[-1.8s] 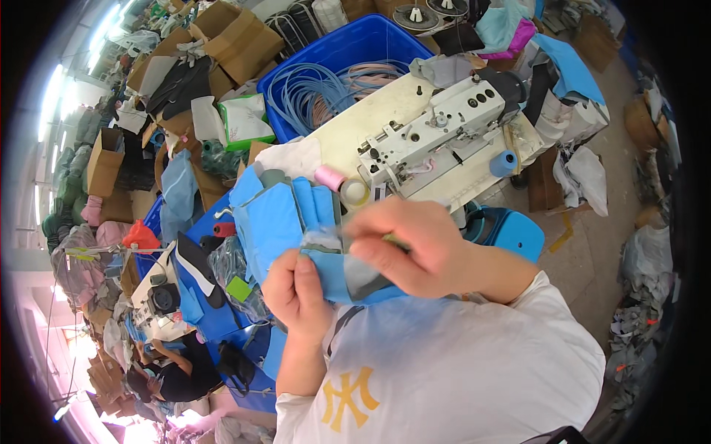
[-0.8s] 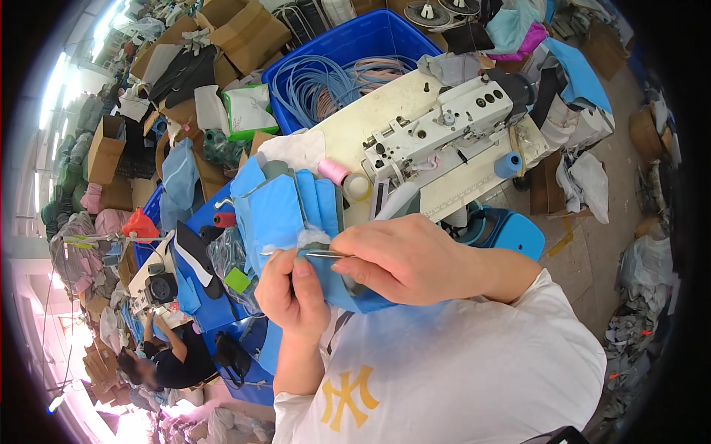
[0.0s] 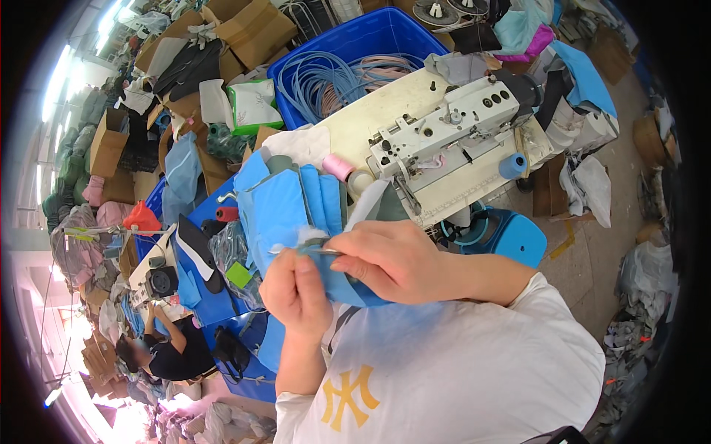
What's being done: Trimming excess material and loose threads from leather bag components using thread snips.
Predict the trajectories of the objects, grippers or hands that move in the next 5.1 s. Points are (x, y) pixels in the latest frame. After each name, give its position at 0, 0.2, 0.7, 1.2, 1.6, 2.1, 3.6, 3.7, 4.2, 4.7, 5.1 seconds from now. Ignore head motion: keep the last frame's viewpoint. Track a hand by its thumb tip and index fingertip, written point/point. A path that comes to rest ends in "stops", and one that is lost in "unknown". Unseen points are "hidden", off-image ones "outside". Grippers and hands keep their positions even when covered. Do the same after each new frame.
thread snips with green and blue handles: (327, 251) (396, 222) (370, 243) (368, 256) (365, 243) (367, 222) (352, 246) (348, 232) (349, 238) (348, 243) (346, 244)
blue and gray-green leather bag component: (350, 280) (371, 274) (360, 291) (360, 293) (357, 256) (354, 269) (346, 251) (346, 251) (345, 251) (346, 254) (345, 259)
left hand: (305, 257)/(313, 258) (338, 259)/(343, 263) (287, 272)/(318, 259) (305, 271)/(322, 254) (355, 272)/(319, 259) (307, 261)/(319, 259) (316, 246)/(318, 242) (319, 247)/(320, 242) (319, 254)/(319, 244) (319, 257)/(321, 249) (323, 264)/(324, 254)
right hand: (342, 264)/(337, 246) (362, 237)/(363, 207) (354, 292)/(345, 253) (345, 272)/(338, 241) (337, 259)/(339, 224) (336, 252)/(341, 211) (375, 250)/(373, 233) (369, 248)/(367, 236) (366, 250)/(365, 238) (363, 255)/(359, 242) (363, 258)/(359, 245)

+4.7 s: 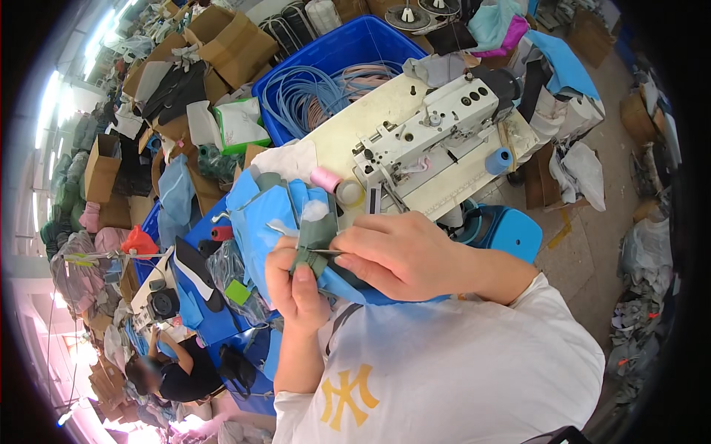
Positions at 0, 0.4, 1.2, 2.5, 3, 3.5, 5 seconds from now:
thread snips with green and blue handles: (331, 252) (330, 253) (412, 189) (354, 236) (343, 244) (339, 245) (397, 180)
blue and gray-green leather bag component: (331, 263) (331, 267) (388, 244) (347, 246) (342, 253) (347, 263) (378, 245)
left hand: (305, 267)/(307, 260) (309, 274)/(311, 264) (347, 266)/(345, 267) (331, 244)/(326, 252) (330, 254)/(322, 258) (336, 258)/(325, 260) (350, 258)/(342, 258)
right hand: (347, 262)/(342, 250) (348, 265)/(342, 253) (371, 216)/(382, 171) (366, 252)/(365, 237) (362, 256)/(361, 244) (355, 255)/(353, 244) (365, 201)/(376, 159)

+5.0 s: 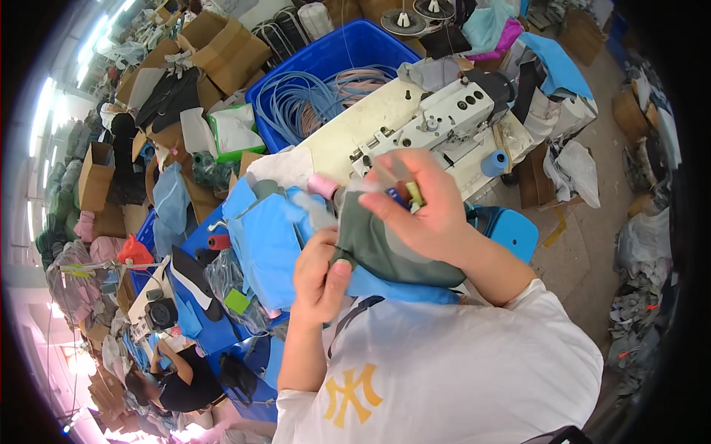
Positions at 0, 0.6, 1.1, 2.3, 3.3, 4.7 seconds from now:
thread snips with green and blue handles: (402, 189) (350, 247) (402, 204) (376, 252) (356, 261) (381, 233)
blue and gray-green leather bag component: (383, 253) (349, 238) (372, 251) (352, 235) (350, 257) (371, 286)
left hand: (355, 267)/(347, 267) (341, 259)/(334, 258) (355, 264)/(348, 267) (326, 255)/(325, 262) (342, 275)/(335, 271) (351, 272)/(354, 254)
right hand: (370, 210)/(380, 168) (369, 258)/(364, 245) (374, 230)/(372, 175) (378, 248)/(377, 239) (364, 258)/(361, 252) (347, 262)/(341, 205)

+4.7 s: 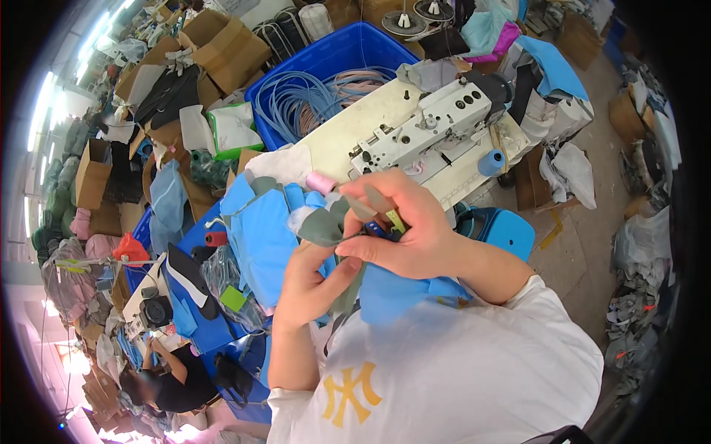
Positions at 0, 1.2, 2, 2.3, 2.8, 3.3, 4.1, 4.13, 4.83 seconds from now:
thread snips with green and blue handles: (382, 219) (359, 245) (385, 209) (390, 185) (340, 245) (338, 250) (379, 216) (383, 211) (397, 188)
blue and gray-green leather bag component: (372, 275) (366, 288) (375, 265) (380, 259) (355, 266) (352, 272) (370, 267) (370, 265) (379, 257)
left hand: (351, 263)/(353, 245) (339, 261)/(334, 264) (348, 268)/(335, 265) (347, 259)/(339, 266) (323, 256)/(320, 266) (321, 261)/(319, 268) (346, 275)/(337, 275) (347, 276)/(337, 276) (334, 259)/(326, 266)
right hand: (348, 248)/(344, 190) (350, 256)/(346, 244) (350, 232)/(352, 187) (358, 211)/(364, 167) (356, 257)/(352, 245) (355, 259)/(347, 246) (346, 247)/(341, 198) (347, 240)/(346, 193) (358, 209)/(361, 180)

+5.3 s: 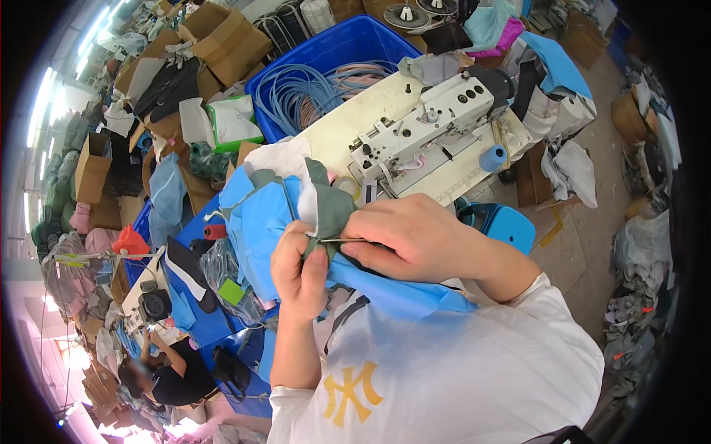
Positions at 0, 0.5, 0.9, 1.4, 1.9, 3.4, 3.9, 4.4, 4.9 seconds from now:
thread snips with green and blue handles: (344, 240) (326, 239) (369, 223) (399, 190) (347, 227) (393, 153) (408, 164) (349, 232) (401, 205)
blue and gray-green leather bag component: (355, 266) (351, 268) (359, 270) (375, 241) (351, 237) (372, 210) (374, 217) (363, 251) (371, 248)
left hand: (321, 249)/(316, 258) (316, 248)/(315, 259) (334, 257)/(326, 264) (351, 256)/(339, 248) (321, 238)/(314, 248) (344, 254)/(332, 253) (341, 239)/(330, 247) (333, 244)/(314, 249) (345, 243)/(323, 245)
right hand: (355, 253)/(363, 241) (341, 243)/(338, 230) (342, 245)/(338, 188) (358, 215)/(364, 167) (363, 233)/(367, 221) (350, 174)/(357, 127) (367, 178)/(374, 142) (363, 243)/(364, 233) (366, 217)/(367, 201)

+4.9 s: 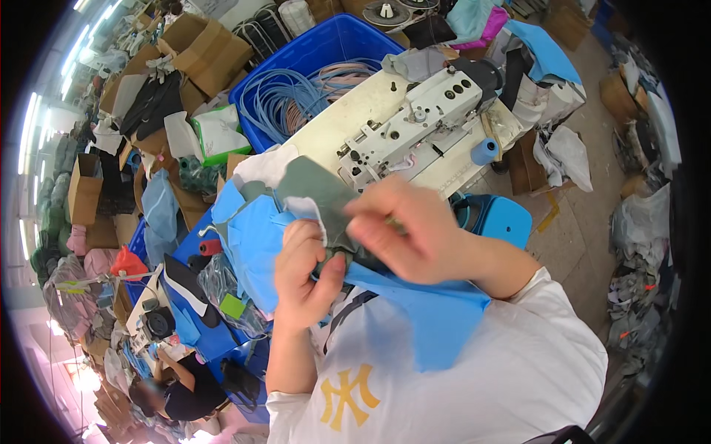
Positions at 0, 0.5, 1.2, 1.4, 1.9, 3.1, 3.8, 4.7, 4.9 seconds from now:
thread snips with green and blue handles: (391, 223) (397, 179) (417, 175) (426, 189) (430, 195) (428, 251) (378, 265) (406, 225) (428, 192)
blue and gray-green leather bag component: (364, 263) (367, 232) (378, 221) (377, 230) (376, 229) (384, 265) (378, 281) (431, 280) (436, 257)
left hand: (339, 260)/(317, 265) (343, 264)/(327, 267) (328, 257)/(322, 228) (329, 266)/(322, 236) (303, 263)/(271, 259) (344, 263)/(334, 261) (348, 276)/(336, 272) (369, 256)/(357, 254) (373, 247)/(360, 243)
right hand: (356, 238)/(355, 222) (353, 212)/(364, 166) (375, 206)/(388, 155) (382, 213)/(395, 163) (389, 220)/(396, 172) (407, 258)/(401, 237) (386, 279)/(395, 270) (383, 244)/(372, 193) (398, 204)/(398, 164)

